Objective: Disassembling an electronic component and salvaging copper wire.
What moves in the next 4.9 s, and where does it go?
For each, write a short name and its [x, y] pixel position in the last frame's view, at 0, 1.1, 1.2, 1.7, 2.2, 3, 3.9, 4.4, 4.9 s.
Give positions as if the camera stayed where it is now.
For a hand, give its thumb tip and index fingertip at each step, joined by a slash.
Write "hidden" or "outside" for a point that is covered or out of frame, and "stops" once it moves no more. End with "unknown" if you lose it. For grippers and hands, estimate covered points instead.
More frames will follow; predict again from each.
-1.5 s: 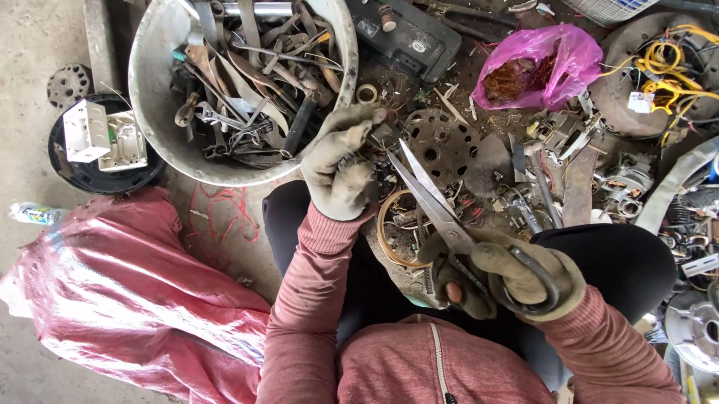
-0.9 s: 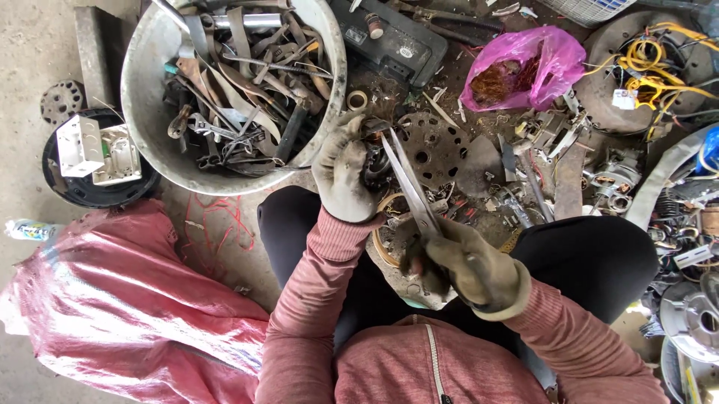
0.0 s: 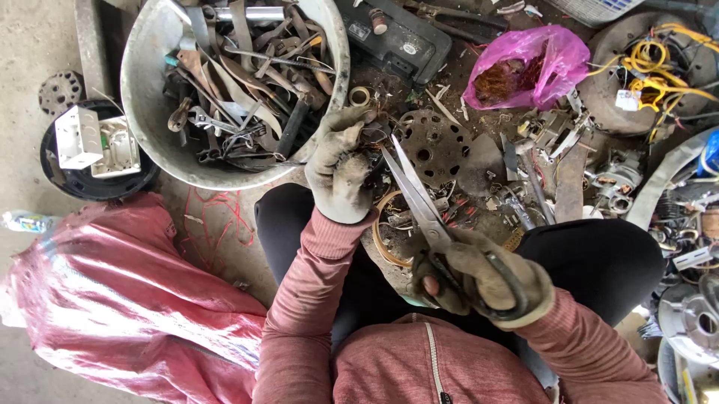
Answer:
large black-handled scissors: [439, 237] [444, 232] [444, 233] [430, 236] [428, 213] [441, 241] [428, 228] [431, 212] hidden
left hand: [361, 165]/[368, 126] [348, 154]/[356, 122] [347, 157]/[356, 124] [356, 161]/[370, 142] [378, 154]/[371, 122] [345, 155]/[361, 124] [359, 149]/[366, 116] [380, 162]/[351, 126] [305, 128]/[349, 106]
right hand: [452, 249]/[412, 256] [433, 249]/[422, 235] [440, 246]/[414, 231] [428, 247]/[413, 255] [424, 238]/[434, 198] [457, 247]/[419, 257] [429, 239]/[406, 236] [427, 241]/[429, 204] [471, 226]/[470, 216]

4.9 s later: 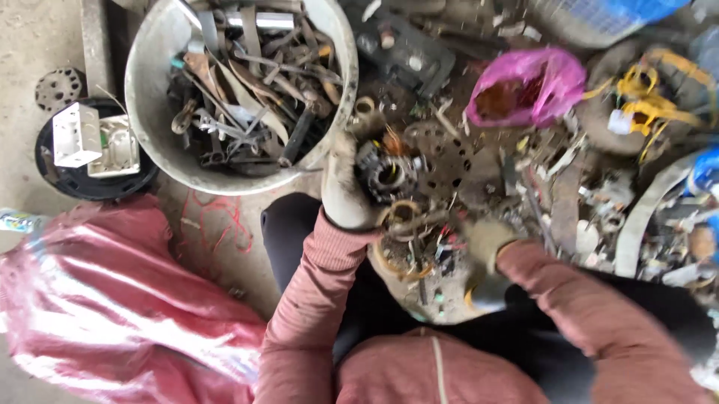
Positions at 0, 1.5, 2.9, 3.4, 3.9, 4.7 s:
small motor stator with copper windings: [385, 168] [430, 193] [415, 179] [417, 170] [413, 190] [437, 194]
left hand: [332, 139]/[375, 120] [427, 199]/[439, 157] [409, 183]/[418, 137] [412, 176]/[403, 132] [402, 184]/[407, 133] [422, 192]/[440, 153]
right hand: [474, 244]/[473, 234] [454, 181]/[460, 160] [464, 188]/[481, 150] [457, 167]/[488, 132] [465, 161]/[489, 134] [474, 148]/[481, 127]

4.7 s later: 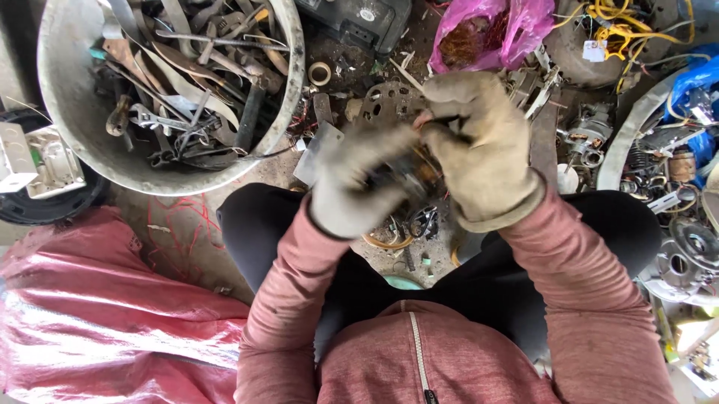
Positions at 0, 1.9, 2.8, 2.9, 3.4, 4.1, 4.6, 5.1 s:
large black-handled scissors: hidden [482, 70] [486, 155] [497, 133] [564, 186] [556, 172] [578, 286] [625, 315]
small motor stator with copper windings: [404, 174] [276, 130] [349, 137] [351, 150] [420, 197] [316, 124] [353, 139] [383, 161]
left hand: [389, 173]/[400, 128] [279, 160]/[258, 120] [342, 141]/[331, 93] [337, 151]/[342, 97] [413, 219]/[417, 176] [309, 139]/[291, 92] [311, 150]/[326, 81] [344, 166]/[361, 80]

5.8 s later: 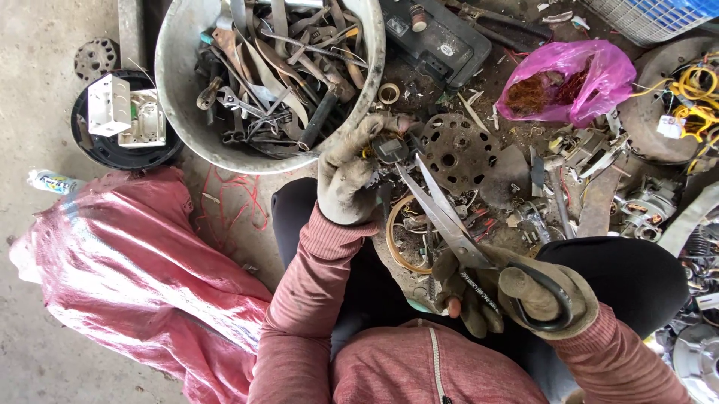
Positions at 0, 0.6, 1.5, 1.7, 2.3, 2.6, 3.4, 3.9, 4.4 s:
large black-handled scissors: [469, 254] [473, 259] [478, 225] [489, 224] [467, 246] [472, 246] [466, 237] [461, 237] [468, 244]
small motor stator with copper windings: [385, 154] [383, 159] [402, 160] [410, 166] [377, 145] [380, 138] [386, 147] [382, 147] [379, 152]
left hand: [361, 168]/[377, 127] [373, 187]/[369, 135] [385, 153]/[376, 108] [433, 198]/[413, 123] [397, 168]/[376, 104] [402, 171]/[374, 111] [409, 163]/[382, 120] [403, 164]/[370, 112] [409, 182]/[374, 122]
right hand: [519, 277]/[442, 271] [534, 289]/[507, 303] [533, 228]/[445, 282] [546, 234]/[452, 268] [516, 286]/[491, 283] [510, 279]/[493, 286] [507, 252]/[428, 257] [469, 253]/[436, 259] [510, 266]/[453, 252]

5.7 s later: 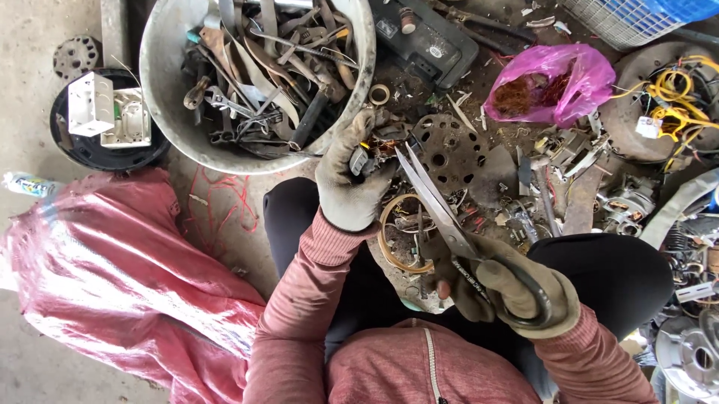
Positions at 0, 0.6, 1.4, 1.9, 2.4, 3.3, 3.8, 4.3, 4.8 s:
large black-handled scissors: [460, 244] [446, 243] [441, 209] [451, 242] [439, 233] [447, 242] [439, 216] [446, 228] [453, 240]
small motor stator with copper windings: [376, 151] [372, 158] [378, 151] [373, 154] [378, 151] [379, 164] [387, 175] [384, 166] [390, 182]
left hand: [393, 167]/[373, 116] [383, 158]/[369, 138] [396, 164]/[386, 128] [383, 160]/[373, 132] [388, 162]/[379, 135] [388, 166]/[378, 144] [401, 186]/[398, 149] [403, 178]/[390, 145] [398, 189]/[399, 157]
right hand: [497, 268]/[430, 250] [472, 267]/[428, 252] [420, 239]/[460, 185] [474, 268]/[424, 240] [426, 267]/[425, 233] [466, 270]/[421, 245] [420, 244]/[449, 195] [427, 263]/[447, 207] [457, 271]/[434, 235]

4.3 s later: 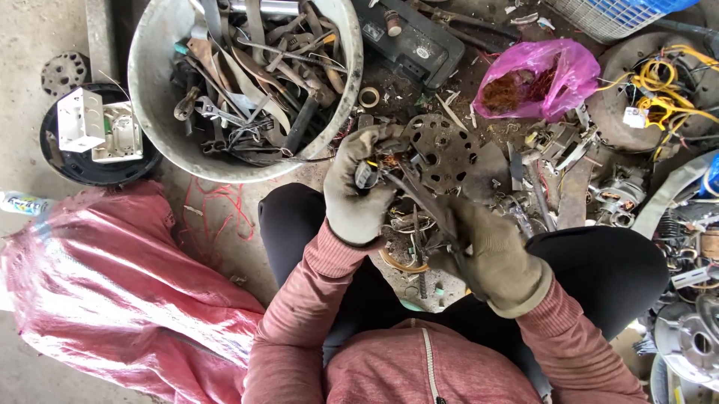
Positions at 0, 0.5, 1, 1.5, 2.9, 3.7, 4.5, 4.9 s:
large black-handled scissors: [445, 226] [452, 237] [455, 237] [459, 240] hidden hidden hidden hidden
small motor stator with copper windings: [380, 166] [387, 181] [399, 189] [406, 197] [395, 184] [423, 207] [395, 177] [395, 171]
copper wire bundle: hidden hidden hidden hidden [418, 181] hidden [437, 192] [447, 170]
left hand: [400, 177]/[386, 144] [396, 188]/[395, 156] [402, 193]/[410, 166] [422, 207]/[424, 170] [405, 195]/[400, 137] [423, 218]/[425, 165] [412, 198]/[393, 137] [409, 180]/[378, 122]
right hand: [427, 261]/[446, 205] [457, 269]/[433, 232] [482, 269]/[440, 256] [497, 273]/[431, 254] [453, 213]/[446, 184] [435, 211]/[429, 182] [458, 189]/[463, 158] [457, 189]/[465, 149]

